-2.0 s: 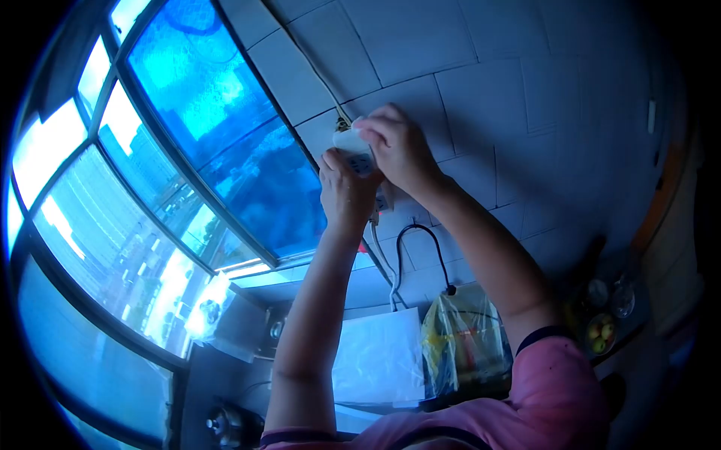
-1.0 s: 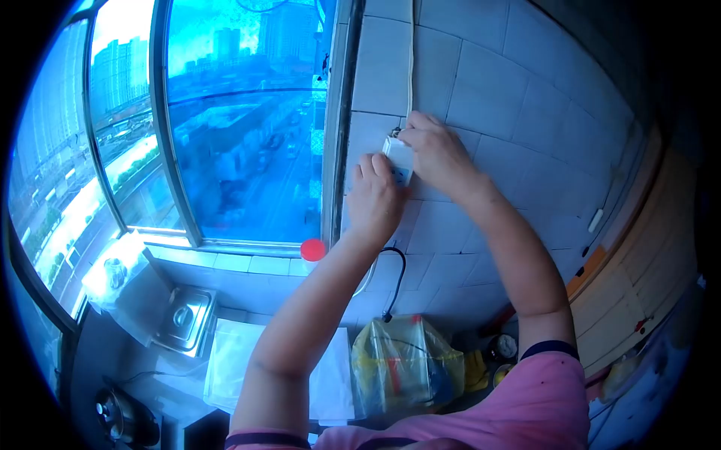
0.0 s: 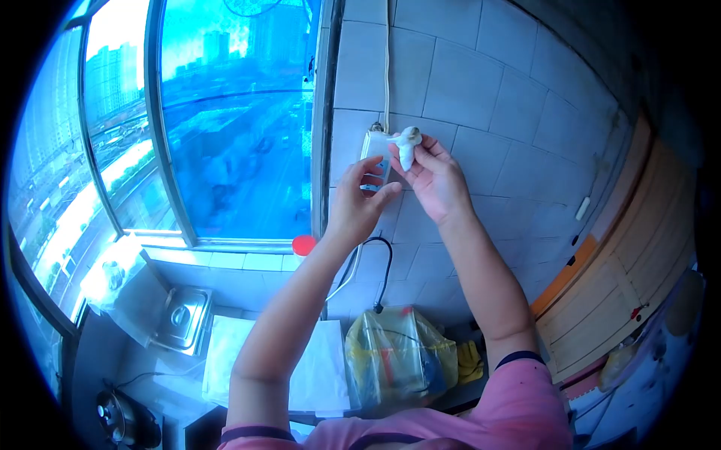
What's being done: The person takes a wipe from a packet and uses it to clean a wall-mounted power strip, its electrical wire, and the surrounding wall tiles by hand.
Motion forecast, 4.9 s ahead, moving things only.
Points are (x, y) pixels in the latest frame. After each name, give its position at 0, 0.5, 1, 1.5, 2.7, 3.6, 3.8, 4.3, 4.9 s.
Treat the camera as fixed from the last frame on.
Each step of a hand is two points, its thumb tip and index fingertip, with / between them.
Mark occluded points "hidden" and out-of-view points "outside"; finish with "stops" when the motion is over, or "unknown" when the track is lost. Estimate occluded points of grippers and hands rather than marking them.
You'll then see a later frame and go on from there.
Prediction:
crumpled white wipe: (407, 145) (348, 123) (351, 136) (364, 124) (357, 128) (367, 134) (350, 191) (356, 175) (351, 205)
left hand: (394, 186)/(374, 156) (361, 138)/(350, 132) (362, 143)/(356, 142) (364, 128)/(356, 131) (341, 130)/(351, 124) (357, 146)/(361, 137) (345, 198)/(350, 189) (351, 186)/(355, 174) (346, 203)/(353, 193)
right hand: (415, 144)/(409, 136) (420, 134)/(424, 123) (408, 138)/(410, 126) (389, 145)/(396, 134) (393, 148)/(398, 134) (394, 155)/(395, 135) stops

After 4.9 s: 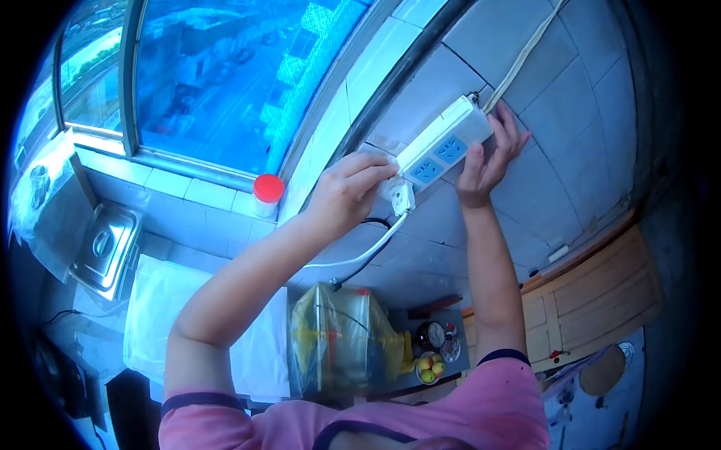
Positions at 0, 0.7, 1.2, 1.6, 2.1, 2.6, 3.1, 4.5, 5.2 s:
crumpled white wipe: (390, 180) (447, 123) (398, 164) (375, 185) (447, 119) (416, 150) (403, 155) (306, 360) (461, 215)
left hand: (381, 173)/(400, 166) (426, 130)/(442, 123) (378, 168)/(395, 158) (359, 186)/(377, 177) (417, 122)/(437, 112) (394, 150)/(415, 142) (390, 146)/(408, 143) (298, 354)/(298, 344) (257, 406)/(255, 395)

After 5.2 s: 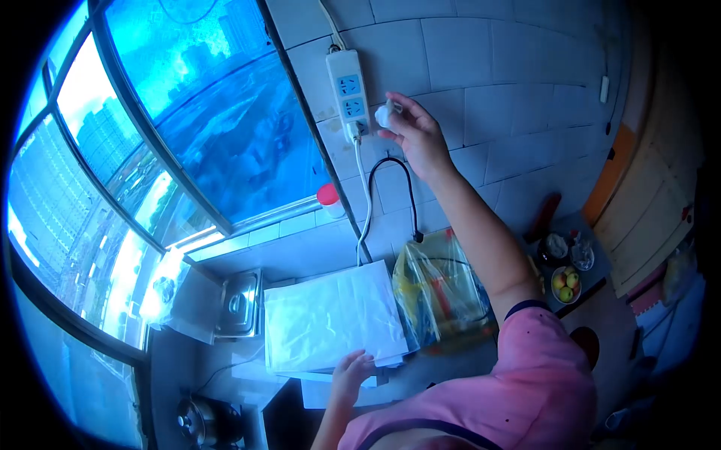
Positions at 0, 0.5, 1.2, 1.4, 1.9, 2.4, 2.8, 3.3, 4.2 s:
crumpled white wipe: (386, 114) (378, 73) (366, 74) (368, 107) (370, 119) (380, 150) (373, 122) (343, 72) (323, 78)
left hand: (359, 357)/(361, 350) (326, 372)/(329, 366) (329, 375)/(329, 368) (334, 372)/(334, 366) (335, 370)/(334, 366) (334, 371)/(334, 367) (324, 381)/(325, 376) (312, 376)/(313, 371) (318, 369)/(321, 366)
right hand: (391, 113)/(387, 97) (373, 72)/(387, 67) (359, 78)/(366, 73) (363, 104)/(371, 99) (362, 116)/(371, 111) (373, 145)/(381, 139) (372, 121)/(376, 114) (345, 71)/(336, 67) (338, 76)/(329, 76)

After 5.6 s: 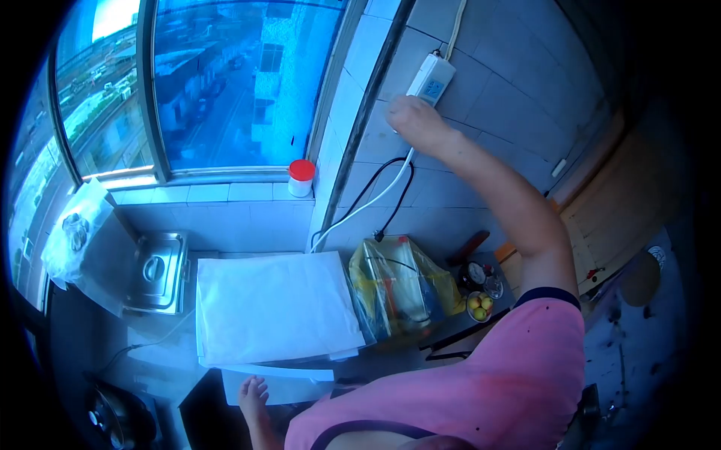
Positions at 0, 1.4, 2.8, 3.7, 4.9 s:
crumpled white wipe: hidden hidden hidden (377, 114) (435, 45)
left hand: (252, 379)/(253, 376) (242, 376)/(245, 372) (252, 369)/(254, 365) (238, 375)/(238, 370) (291, 355)/(288, 349)
right hand: (402, 117)/(398, 118) (402, 110)/(404, 107) (410, 101)/(408, 99) (396, 117)/(393, 114) (438, 57)/(431, 56)

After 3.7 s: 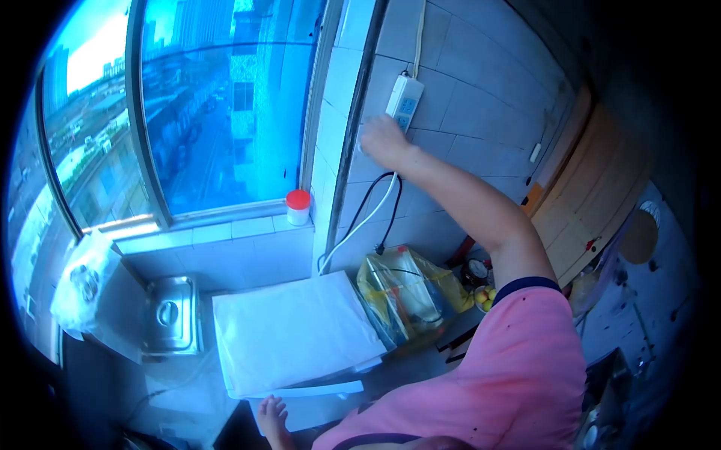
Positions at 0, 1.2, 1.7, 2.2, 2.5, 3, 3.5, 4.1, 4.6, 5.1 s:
crumpled white wipe: (362, 137) (402, 68) (417, 76) (424, 81) (397, 167) (399, 162) (411, 140) (373, 230) (359, 166) (349, 173)
left hand: (271, 400)/(270, 396) (320, 370)/(315, 366) (298, 398)/(294, 393) (334, 385)/(319, 384) (356, 377)/(346, 376) (355, 377)/(345, 377) (353, 382)/(346, 382) (349, 384)/(345, 381) (301, 413)/(298, 410) (289, 404)/(286, 400)
right hand: (378, 138)/(376, 135) (407, 78)/(401, 78) (422, 81)/(417, 78) (429, 87)/(425, 85) (400, 159)/(396, 159) (400, 161)/(400, 160) (410, 147)/(414, 147) (376, 226)/(379, 216) (358, 166)/(362, 164) (351, 167)/(354, 166)

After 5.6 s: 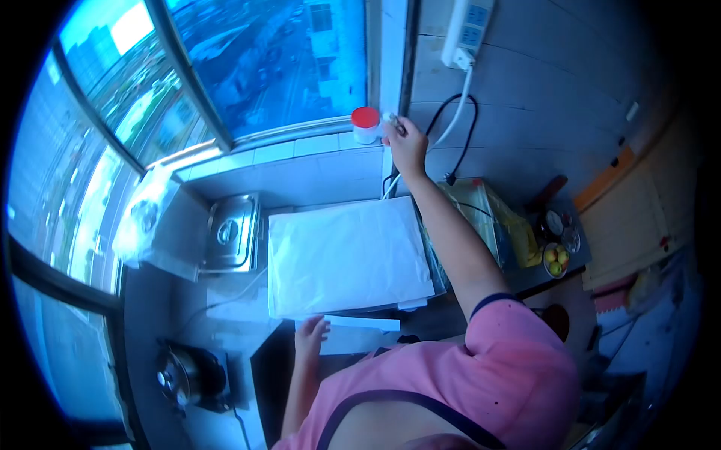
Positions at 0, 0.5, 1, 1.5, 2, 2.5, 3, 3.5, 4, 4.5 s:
crumpled white wipe: (390, 119) (374, 234) (404, 236) (416, 206) (409, 80) (409, 79) (411, 76) (411, 82) (419, 78) (419, 91)
left hand: (323, 320)/(322, 316) (356, 240)/(360, 235) (389, 247)/(387, 241) (417, 203)/(407, 193) (415, 79)/(406, 79) (417, 74)/(408, 75) (419, 71)/(410, 74) (419, 77)/(412, 79) (417, 81)/(420, 73) (418, 92)/(423, 83)
right hand: (385, 125)/(386, 124) (379, 235)/(377, 228) (412, 233)/(405, 232) (443, 201)/(443, 210) (502, 15)/(524, 5) (507, 20)/(527, 7) stops

